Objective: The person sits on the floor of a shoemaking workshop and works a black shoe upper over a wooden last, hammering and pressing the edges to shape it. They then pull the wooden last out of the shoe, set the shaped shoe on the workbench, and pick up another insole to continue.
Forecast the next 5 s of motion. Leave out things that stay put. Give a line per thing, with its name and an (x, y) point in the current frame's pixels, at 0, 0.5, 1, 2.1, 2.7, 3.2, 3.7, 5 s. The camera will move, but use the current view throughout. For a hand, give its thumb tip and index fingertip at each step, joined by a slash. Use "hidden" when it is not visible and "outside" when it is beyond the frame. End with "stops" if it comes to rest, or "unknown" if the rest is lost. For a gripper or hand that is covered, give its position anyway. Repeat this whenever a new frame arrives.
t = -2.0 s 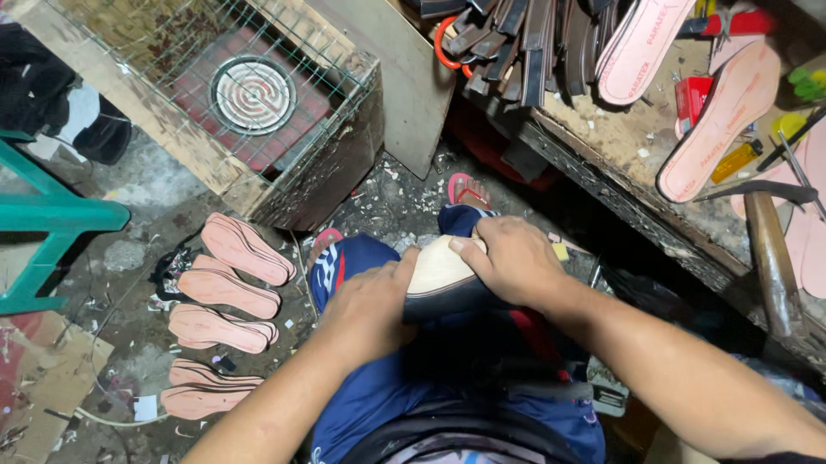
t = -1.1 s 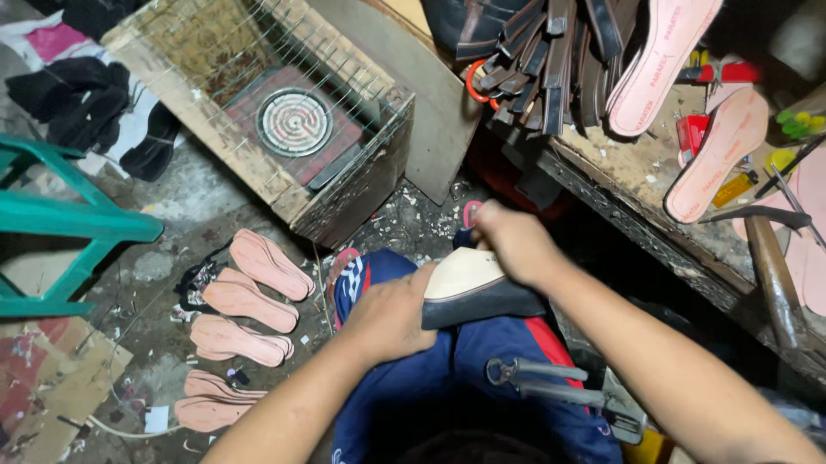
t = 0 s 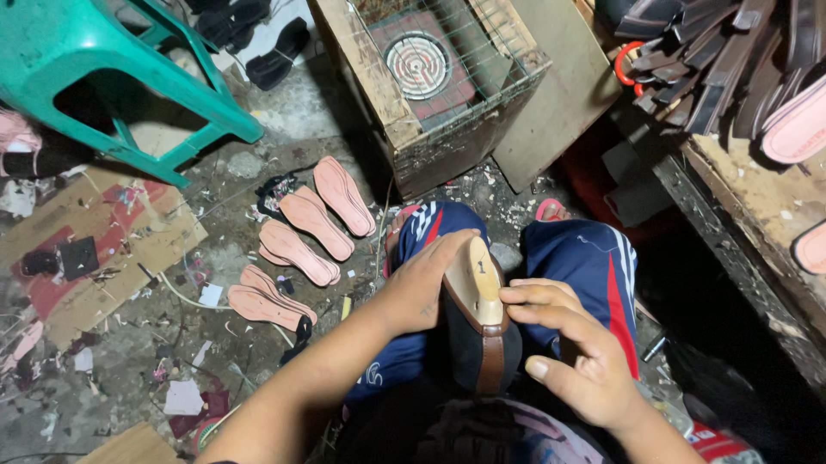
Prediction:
black shoe on wooden last: (479, 316) (512, 240) (476, 175) (514, 203) (532, 222) (516, 185) (510, 179) (522, 226)
metal lasting pincers: hidden hidden hidden (603, 325) (571, 297) (547, 251) (540, 240) (530, 293)
left hand: (465, 297)/(471, 230) (482, 297)/(497, 182) (476, 64)/(482, 79) (530, 173)/(522, 163) (553, 201)/(541, 182) (537, 158)/(523, 145) (526, 149)/(512, 137) (514, 248)/(530, 190)
right hand: (528, 369)/(513, 313) (556, 263)/(556, 214) (465, 219)/(486, 161) (571, 341)/(553, 301) (551, 313)/(557, 272) (534, 272)/(551, 228) (516, 247)/(530, 232) (521, 300)/(512, 305)

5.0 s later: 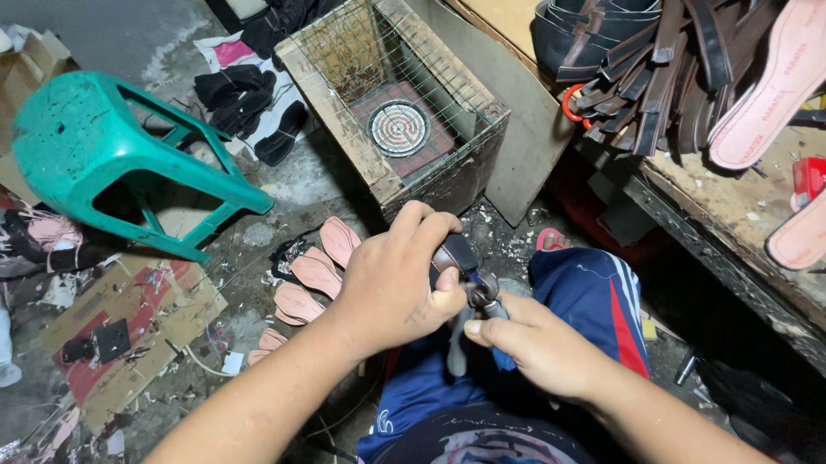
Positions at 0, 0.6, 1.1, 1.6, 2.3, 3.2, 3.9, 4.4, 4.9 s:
black shoe on wooden last: (452, 262) (444, 261) (431, 261) (420, 252) (431, 260) (428, 262) (424, 262) (409, 264) (442, 267)
metal lasting pincers: (480, 320) (482, 294) (468, 294) (448, 325) (468, 286) (460, 287) (444, 289) (422, 290) (436, 309)
left hand: (448, 281)/(453, 231) (446, 280)/(449, 233) (437, 279)/(435, 235) (421, 255)/(419, 220) (442, 271)/(442, 234) (434, 269)/(420, 230) (421, 286)/(416, 243) (399, 281)/(397, 241) (399, 276)/(406, 253)
right hand: (475, 327)/(472, 333) (481, 310)/(489, 283) (466, 308)/(478, 285) (442, 331)/(420, 334) (467, 302)/(474, 275) (459, 304)/(465, 276) (438, 319)/(449, 305) (413, 314)/(433, 304) (435, 357)/(425, 319)

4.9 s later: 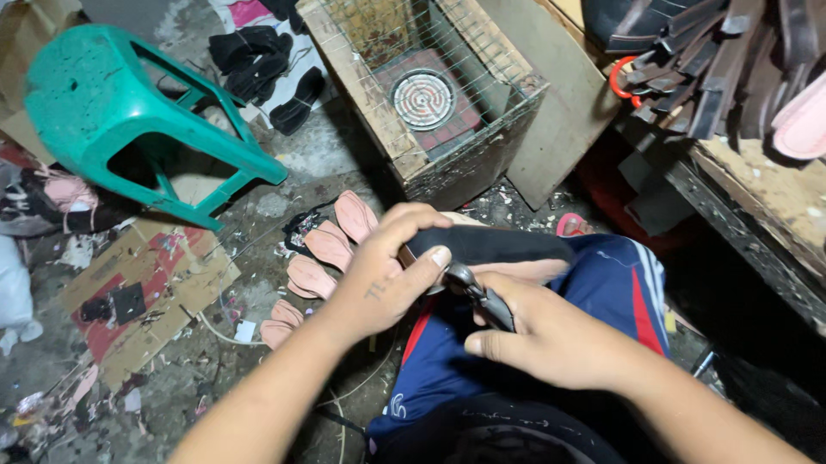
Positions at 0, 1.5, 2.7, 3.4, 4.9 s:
black shoe on wooden last: (488, 253) (518, 284) (562, 290) (555, 288) (576, 326)
metal lasting pincers: (483, 299) (484, 333) (614, 420) stops
left hand: (441, 261)/(447, 235) (466, 306)/(467, 270) (505, 324)/(495, 255) (503, 318)/(499, 256) (597, 284)/(615, 247)
right hand: (475, 349)/(461, 307) (501, 351)/(493, 312) (805, 360)/outside (572, 340)/(582, 307) (703, 332)/(732, 295)

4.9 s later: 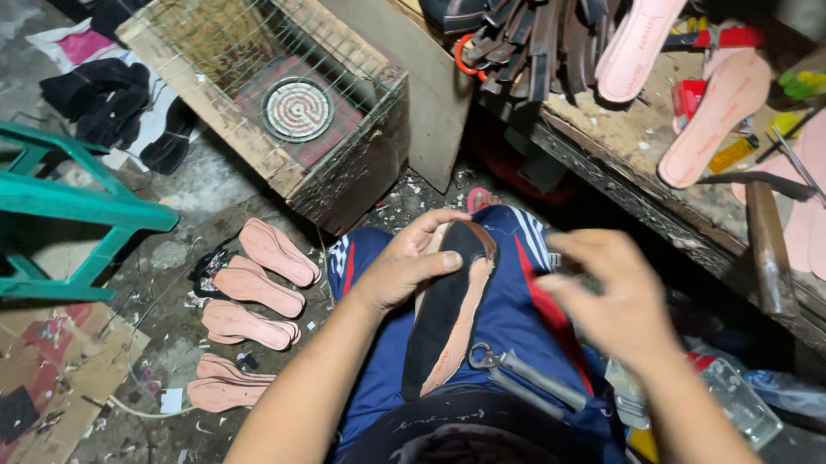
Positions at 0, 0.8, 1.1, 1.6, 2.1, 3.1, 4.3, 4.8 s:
black shoe on wooden last: (449, 307) (459, 304) (492, 298) (513, 287) (499, 289) (504, 280) (508, 271) (510, 270)
metal lasting pincers: (524, 379) (526, 370) (585, 326) (563, 297) (554, 277) stops
left hand: (456, 261)/(469, 221) (492, 276)/(489, 209) (526, 300)/(539, 231) (533, 295)/(553, 233) (528, 291)/(547, 230) (543, 272)/(545, 233) (550, 265)/(552, 233) (551, 264)/(550, 232)
right hand: (555, 279)/(569, 240) (524, 385)/(526, 354) (590, 343)/(565, 313) (577, 309)/(575, 302) (557, 290)/(567, 276) (562, 287)/(568, 281) (563, 283)/(569, 282) (556, 281)/(564, 280)

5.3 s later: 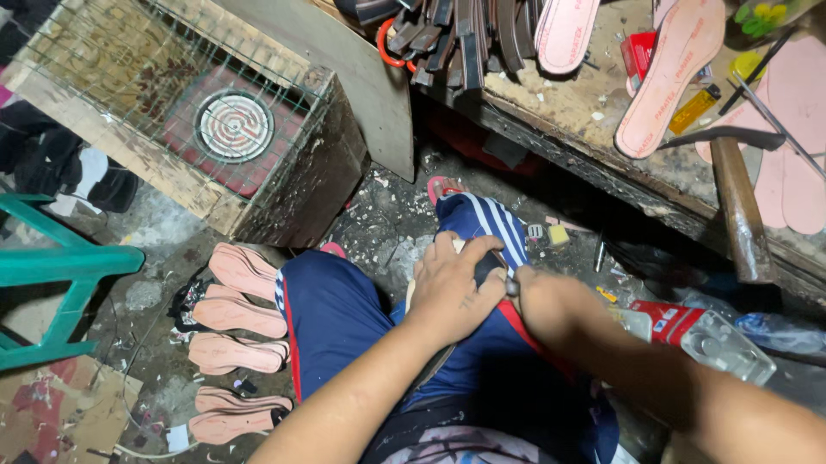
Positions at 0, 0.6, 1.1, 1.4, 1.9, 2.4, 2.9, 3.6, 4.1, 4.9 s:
black shoe on wooden last: (457, 294) (425, 348) (417, 357) (391, 370) (385, 391) (368, 392) (363, 404) (358, 388) (399, 362) (376, 323)
metal lasting pincers: (515, 289) (491, 322) (497, 317) (470, 325) (466, 347) (441, 351) (447, 354) (487, 377) (511, 396) (511, 396)
wooden-handled cobbler's hammer: (737, 195) (737, 195) (737, 195) (737, 195) (737, 195) (737, 195) (737, 195) (737, 195) (732, 183) (708, 316)
left hand: (500, 282)/(498, 247) (452, 342)/(455, 289) (448, 364)/(451, 310) (425, 359)/(427, 313) (409, 400)/(402, 342) (390, 391)/(378, 342) (390, 408)/(374, 354) (381, 360)/(347, 313) (426, 364)/(430, 271) (424, 347)/(402, 279)
right hand: (520, 291)/(528, 287) (510, 335)/(502, 313) (506, 364)/(507, 326) (485, 354)/(484, 338) (451, 424)/(440, 376) (449, 391)/(444, 371) (429, 441)/(430, 405) (474, 423)/(474, 376) (681, 250)/(744, 216) (576, 370)/(580, 337)

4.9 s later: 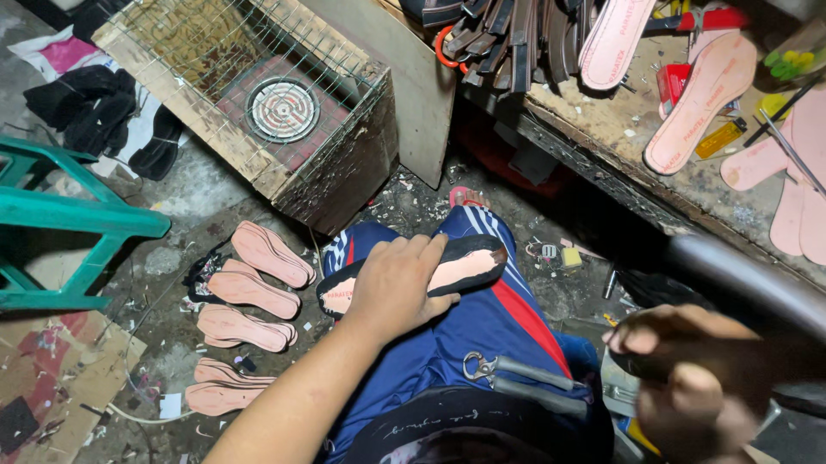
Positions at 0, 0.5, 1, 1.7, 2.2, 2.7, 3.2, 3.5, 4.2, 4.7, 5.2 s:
black shoe on wooden last: (413, 275) (401, 278) (396, 280) (397, 268) (393, 266) (393, 275) (389, 295) (364, 301) (322, 317) (319, 345) (371, 263)
wooden-handled cobbler's hammer: (723, 316) (527, 291) (538, 287) (633, 287) (498, 283) (541, 265) (482, 337) (441, 328) (482, 277) (358, 282) (427, 269)
left hand: (454, 304)/(443, 237) (446, 308)/(438, 243) (440, 310)/(431, 242) (473, 286)/(444, 249) (470, 282)/(442, 246) (466, 292)/(451, 233) (422, 324)/(391, 250) (397, 333)/(358, 259) (340, 366)/(307, 261) (249, 262)/(317, 251) (286, 236)/(313, 222)
right hand: (599, 332)/(604, 305) (535, 321)/(549, 291) (541, 326)/(555, 290) (574, 322)/(592, 272) (530, 319)/(533, 271) (565, 319)/(570, 275) (555, 376)/(551, 304) (521, 365)/(530, 289) (543, 325)/(534, 261) (431, 320)/(427, 262) (454, 320)/(466, 288)

